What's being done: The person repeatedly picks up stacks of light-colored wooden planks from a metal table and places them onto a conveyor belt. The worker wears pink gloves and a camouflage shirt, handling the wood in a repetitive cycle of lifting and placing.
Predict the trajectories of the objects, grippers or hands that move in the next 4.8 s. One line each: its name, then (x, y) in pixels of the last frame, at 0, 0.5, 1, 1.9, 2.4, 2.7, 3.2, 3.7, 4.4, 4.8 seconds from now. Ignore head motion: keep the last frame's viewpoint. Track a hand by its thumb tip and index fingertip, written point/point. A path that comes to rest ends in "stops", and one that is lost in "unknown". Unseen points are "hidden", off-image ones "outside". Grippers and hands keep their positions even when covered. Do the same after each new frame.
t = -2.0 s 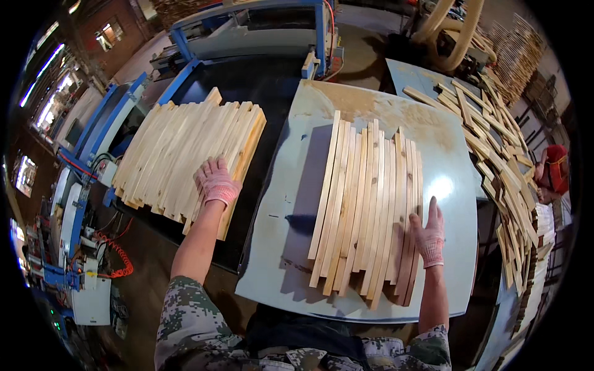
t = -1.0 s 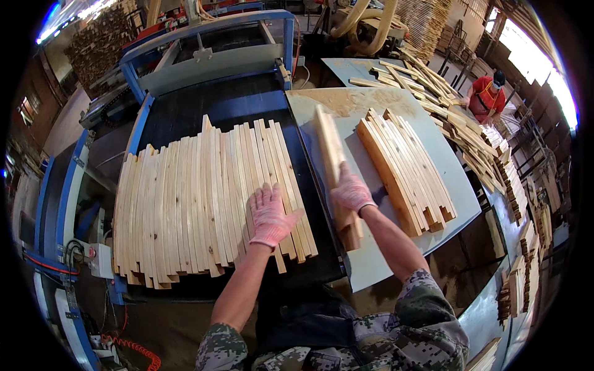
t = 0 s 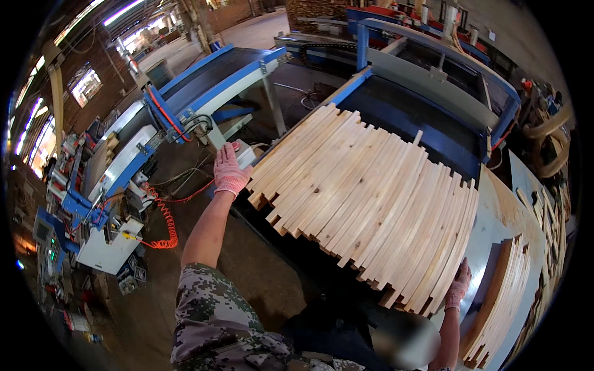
narrow stack of wooden planks: (497, 299) (497, 299) (497, 299) (475, 330) (482, 314) (478, 321) (435, 326) (294, 234) (314, 182) (419, 261)
left hand: (249, 166)/(228, 143) (263, 243)/(272, 221) (377, 363)/(389, 348) (413, 357)/(425, 331) (443, 351)/(453, 321) (455, 347)/(460, 321) (422, 340)/(421, 307) (289, 235)/(281, 202) (286, 173)/(282, 157) (423, 339)/(428, 332)
right hand: (453, 273)/(467, 258) (421, 305)/(434, 297) outside (496, 332)/(490, 334) (490, 325)/(483, 322) (485, 324)/(477, 322) (469, 322)/(460, 327) (328, 247)/(335, 249) (303, 274)/(304, 274) outside/(370, 367)

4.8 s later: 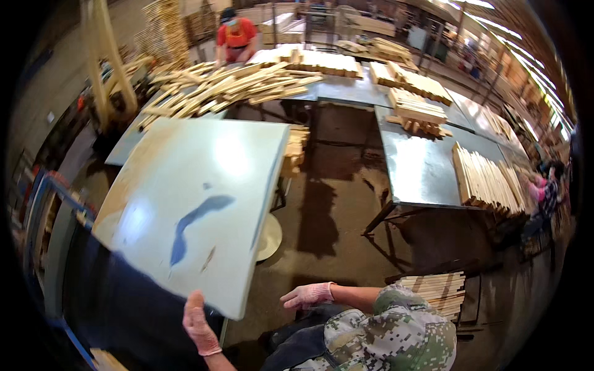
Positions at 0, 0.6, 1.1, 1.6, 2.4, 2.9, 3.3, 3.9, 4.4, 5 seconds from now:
wide stack of wooden planks: (329, 63) (329, 63) (329, 63) (329, 63) (339, 64) (343, 65) (345, 66) (348, 83) (348, 86) (337, 85)
left hand: (196, 306)/(197, 294) (326, 191)/(323, 191) (334, 116)/(330, 119) (334, 91)/(329, 94) (318, 76)/(317, 77) (330, 79)/(324, 75) (330, 83)/(325, 80) (326, 96)/(322, 98) (325, 90)/(323, 95) (321, 88)/(319, 92)
right hand: (286, 308)/(283, 303) (359, 215)/(358, 219) (359, 141)/(362, 146) (357, 98)/(362, 101) (359, 76)/(361, 77) (360, 69)/(364, 74) (361, 72)/(365, 77) (374, 98)/(375, 104) (372, 96)/(372, 100) (366, 91)/(367, 93)

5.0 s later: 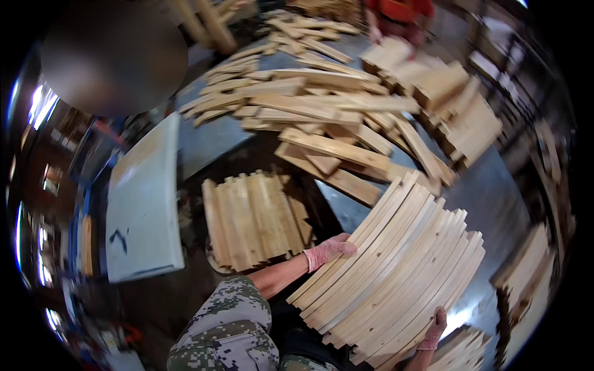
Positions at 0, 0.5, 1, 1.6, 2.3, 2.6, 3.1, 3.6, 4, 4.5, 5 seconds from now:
wide stack of wooden planks: (390, 271) (171, 269) (116, 270) (90, 246) (80, 243) (83, 245) hidden hidden hidden hidden hidden
left hand: (354, 247)/(358, 241) (170, 254)/(178, 245) (123, 262)/(133, 257) (101, 239)/(99, 239) (93, 245)/(89, 245) (88, 238)/(88, 233) (134, 283)/(142, 280) (213, 303)/(223, 300) (293, 305)/(306, 293) (386, 289)/(385, 284) (481, 270)/(478, 261)
right hand: (441, 308)/(435, 311) (292, 246)/(294, 241) (165, 235)/(167, 236) (123, 226)/(123, 230) (101, 237)/(108, 237) (100, 261)/(102, 260) (165, 318)/(165, 317) (231, 337)/(232, 331) (315, 330)/(315, 324) (461, 307)/(459, 305) (506, 326)/(502, 326)

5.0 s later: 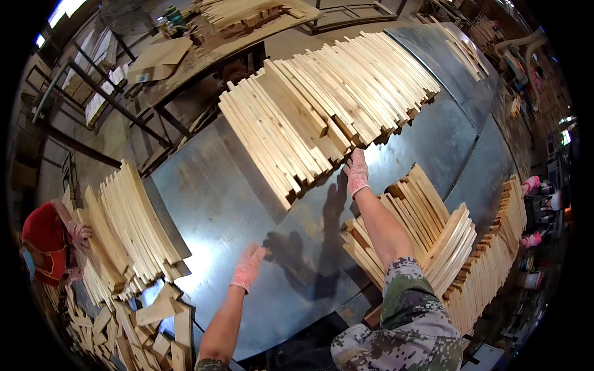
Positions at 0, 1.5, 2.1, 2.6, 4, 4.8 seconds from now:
plank stack topped with loose boards: (286, 130) (270, 137) (268, 184) (199, 310) hidden hidden
left hand: (265, 252)/(257, 243) (241, 154)/(231, 154) (241, 216)/(225, 204) (214, 349)/(188, 327) unknown
right hand: (357, 151)/(356, 150) (312, 120)/(301, 127) (323, 163)/(312, 162) (253, 236)/(242, 232) unknown

